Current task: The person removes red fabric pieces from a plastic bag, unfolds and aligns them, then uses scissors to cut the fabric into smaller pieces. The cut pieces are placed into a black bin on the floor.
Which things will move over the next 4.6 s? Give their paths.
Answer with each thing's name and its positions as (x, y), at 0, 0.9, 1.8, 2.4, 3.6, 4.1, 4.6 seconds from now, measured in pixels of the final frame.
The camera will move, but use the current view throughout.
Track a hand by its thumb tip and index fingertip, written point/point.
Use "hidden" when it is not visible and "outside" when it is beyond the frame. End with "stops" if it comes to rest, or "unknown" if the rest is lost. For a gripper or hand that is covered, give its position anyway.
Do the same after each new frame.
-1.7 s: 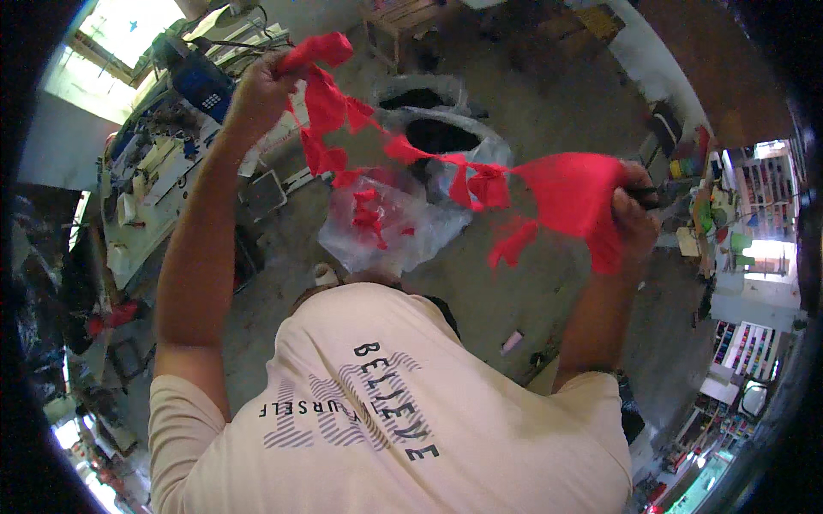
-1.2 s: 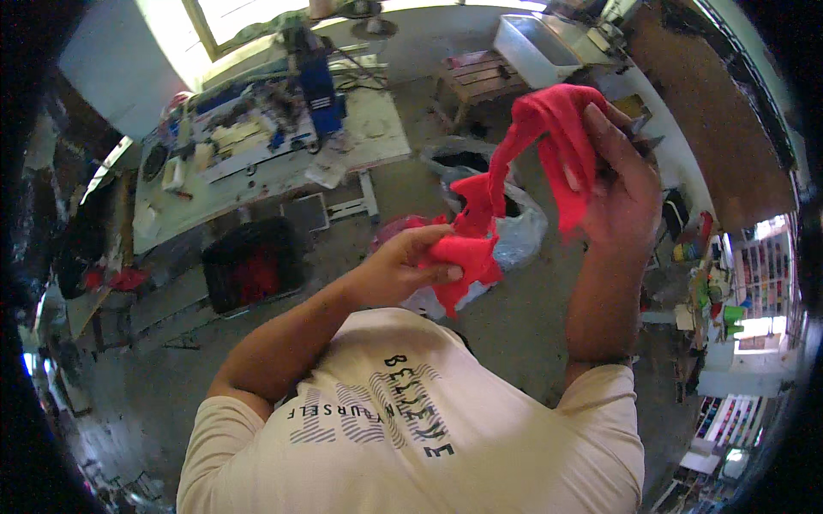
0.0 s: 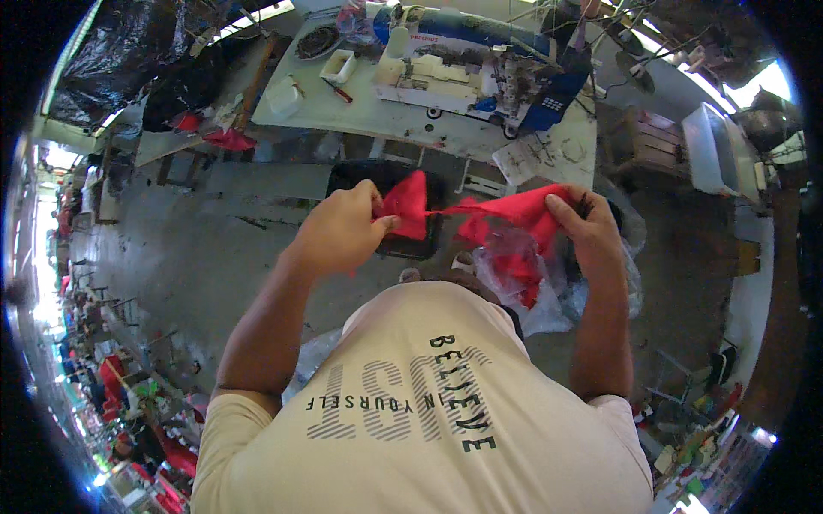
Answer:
chain of red fabric pieces: (482, 212) (407, 225) (262, 261) (333, 211) (338, 207) (308, 235) (297, 222)
small dark thread snips: hidden (464, 197) (435, 186) (415, 179) (415, 241) (433, 208) hidden
left hand: (393, 219)/(377, 215) (395, 208)/(431, 219) (164, 223)/(196, 236) (337, 239)/(353, 241) (286, 191)/(292, 223) (222, 221)/(236, 242) (254, 204)/(266, 208)
right hand: (552, 198)/(545, 197) (426, 209)/(419, 200) (336, 270)/(328, 263) (379, 187)/(375, 177) (395, 267)/(396, 246) (399, 223)/(403, 213) (401, 217)/(404, 217)

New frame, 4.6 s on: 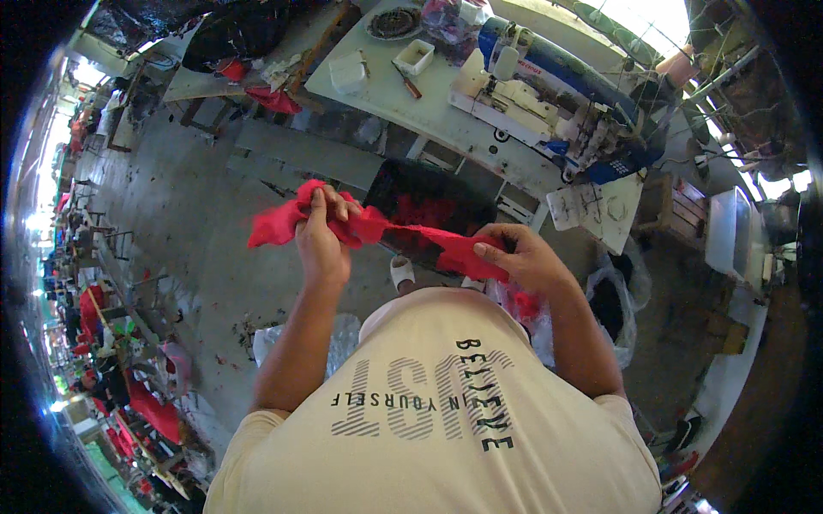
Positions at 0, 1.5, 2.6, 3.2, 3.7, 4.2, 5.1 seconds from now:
chain of red fabric pieces: (364, 225) (413, 232) (386, 221) (459, 261) (445, 245) (422, 250) (413, 217)
small dark thread snips: hidden hidden hidden (535, 254) hidden hidden (486, 280)
left hand: (316, 191)/(330, 199) (410, 197)/(402, 213) (334, 178)/(358, 210) (449, 260)/(455, 275) (445, 216)/(434, 232) (424, 225)/(416, 240) (432, 229)/(436, 254)
right hand: (476, 250)/(473, 247) (484, 275)/(480, 264) (471, 291)/(468, 281) (509, 264)/(514, 251) (506, 242)/(494, 249) (492, 278)/(486, 273) (462, 286)/(461, 272)

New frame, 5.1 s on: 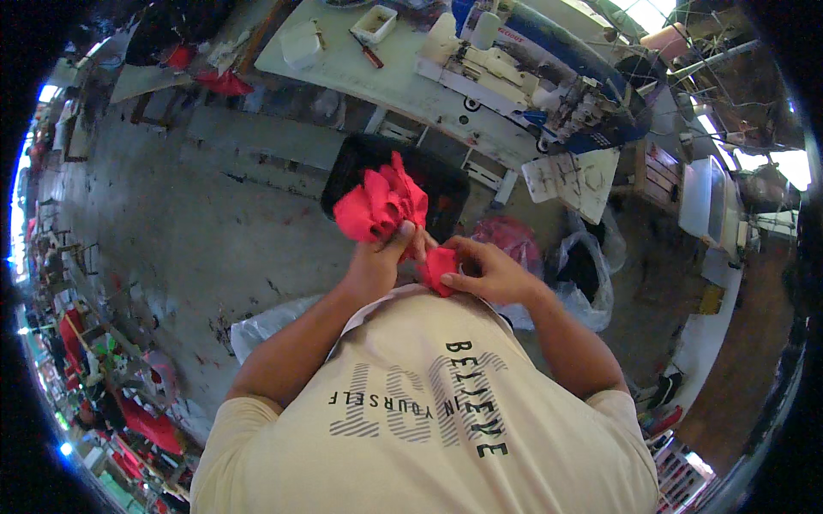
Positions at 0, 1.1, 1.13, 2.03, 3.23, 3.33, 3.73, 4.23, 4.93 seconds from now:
chain of red fabric pieces: (386, 206) (493, 247) (495, 253) (425, 224) (415, 207) (421, 196) (427, 203) (446, 268) (570, 288)
small dark thread snips: (469, 267) (563, 245) (562, 246) (534, 254) hidden hidden hidden hidden hidden
left hand: (410, 222)/(416, 246) (484, 253)/(481, 278) (486, 257)/(478, 280) (434, 226)/(424, 234) (422, 220)/(423, 251) (397, 203)/(404, 240) (453, 244)/(438, 266) (517, 302)/(503, 306) (570, 297)/(528, 336)
right hand: (445, 278)/(442, 259) (530, 234)/(534, 224) (530, 234)/(535, 224) (514, 257)/(506, 245) (476, 275)/(470, 256) (487, 265)/(478, 245) (483, 289)/(476, 270) (503, 345)/(501, 344) (627, 448)/(635, 444)

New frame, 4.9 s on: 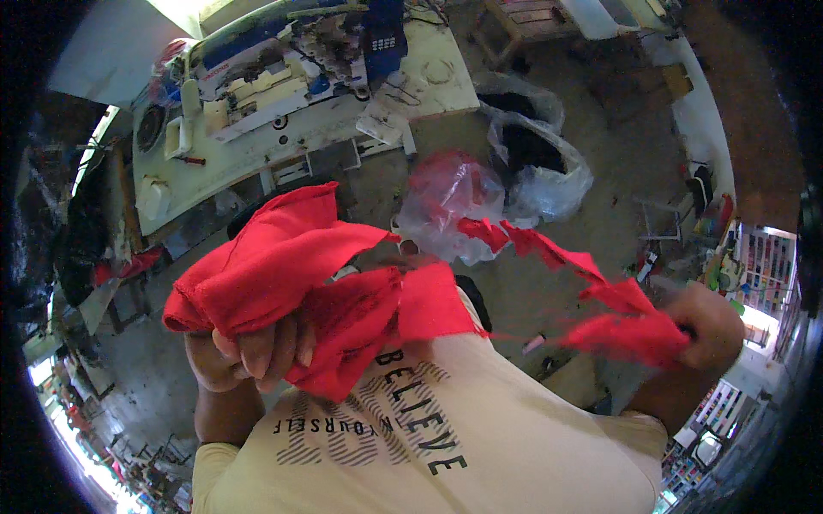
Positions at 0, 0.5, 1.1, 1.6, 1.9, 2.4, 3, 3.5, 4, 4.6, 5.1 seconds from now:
chain of red fabric pieces: (302, 276) (186, 310) (159, 357) (231, 342) (212, 327) (268, 314) (222, 294) (215, 314) (242, 294) (252, 272) (259, 275)
small dark thread snips: hidden hidden (310, 327) (275, 303) (317, 277) hidden hidden (325, 248) (329, 282) (373, 250) (399, 232)
left hand: (195, 342)/(246, 368) (117, 413)/(165, 426) (134, 392)/(158, 387) (238, 358)/(249, 349) (198, 345)/(211, 345) (258, 292)/(281, 285) (193, 310)/(213, 314) (191, 316)/(206, 315) (282, 304)/(289, 291) (262, 282)/(259, 280) (267, 285)/(268, 282)
right hand: (652, 337)/(661, 325) (538, 369)/(525, 333) (289, 352)/(283, 342) (261, 320)/(256, 310) (312, 302)/(314, 293) (251, 302)/(252, 307) (312, 327)/(312, 303) (313, 279)/(304, 261) (316, 312)/(306, 295) (375, 263)/(364, 244) (387, 250)/(377, 249)

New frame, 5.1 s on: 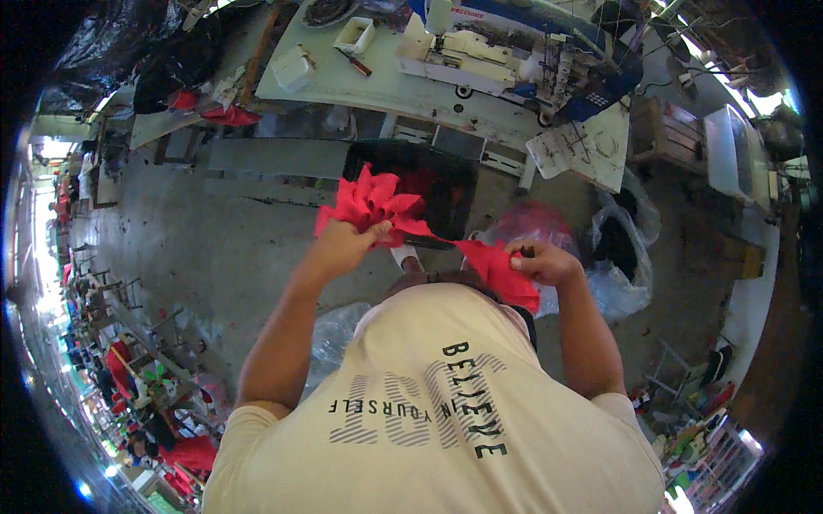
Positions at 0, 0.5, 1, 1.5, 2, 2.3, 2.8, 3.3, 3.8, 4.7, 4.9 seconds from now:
chain of red fabric pieces: (379, 208) (448, 239) (405, 208) (394, 201) (412, 198) (411, 204) (450, 229) (438, 233) (448, 233) (305, 165) (242, 169)
small dark thread snips: (525, 253) (532, 248) (540, 242) (551, 233) (552, 232) (552, 231) (539, 249) (521, 271) hidden hidden hidden
left hand: (385, 223)/(384, 220) (424, 214)/(448, 226) (392, 189)/(403, 205) (431, 237)/(430, 238) (432, 224)/(423, 216) (421, 238)/(411, 244) (446, 212)/(461, 233) (444, 231)/(450, 248) (439, 235)/(453, 241) (208, 196)/(230, 167) (99, 216)/(118, 177)
right hand: (510, 262)/(493, 254) (456, 285)/(436, 254) (482, 276)/(475, 253) (521, 244)/(518, 224) (514, 272)/(516, 258) (523, 238)/(513, 234) (463, 283)/(460, 261) (483, 269)/(481, 246) (457, 308)/(451, 279) (462, 229)/(476, 195) (445, 261)/(443, 252)

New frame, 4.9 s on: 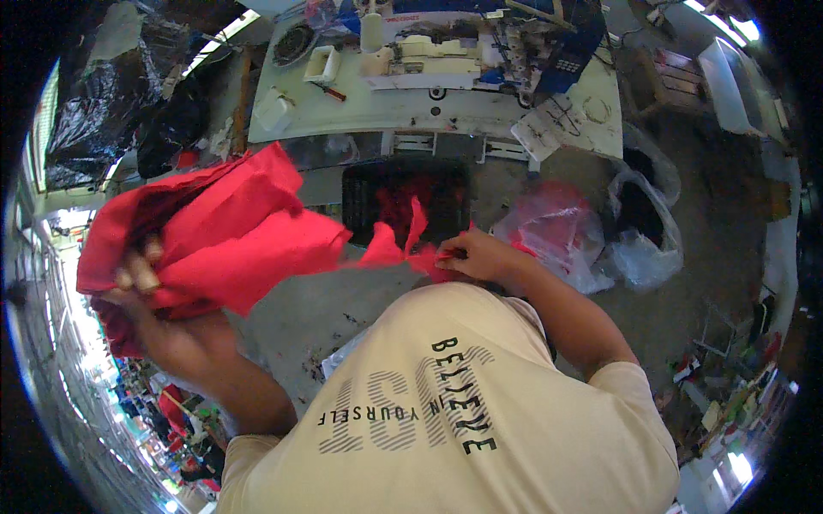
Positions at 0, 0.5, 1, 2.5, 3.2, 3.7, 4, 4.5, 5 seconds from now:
chain of red fabric pieces: (219, 238) (280, 256) (303, 268) (379, 265) (358, 237) (403, 239) (381, 235) (359, 248) (291, 252)
small dark thread snips: hidden hidden hidden (474, 263) (511, 232) (493, 242) (483, 248) (467, 256) (429, 264)
left hand: (117, 304)/(123, 275) (226, 253)/(248, 253) (297, 280)/(315, 277) (400, 274)/(417, 286) (380, 251)/(386, 260) (407, 251)/(429, 239) (392, 251)/(407, 237) (385, 278)/(386, 263) (298, 271)/(295, 258)
right hand: (441, 269)/(440, 259) (576, 329)/(573, 316) (416, 302)/(397, 259) (444, 267)/(429, 246) (478, 252)/(474, 245) (423, 274)/(416, 261) (421, 289)/(417, 261) (448, 264)/(429, 264) (417, 283)/(405, 277)

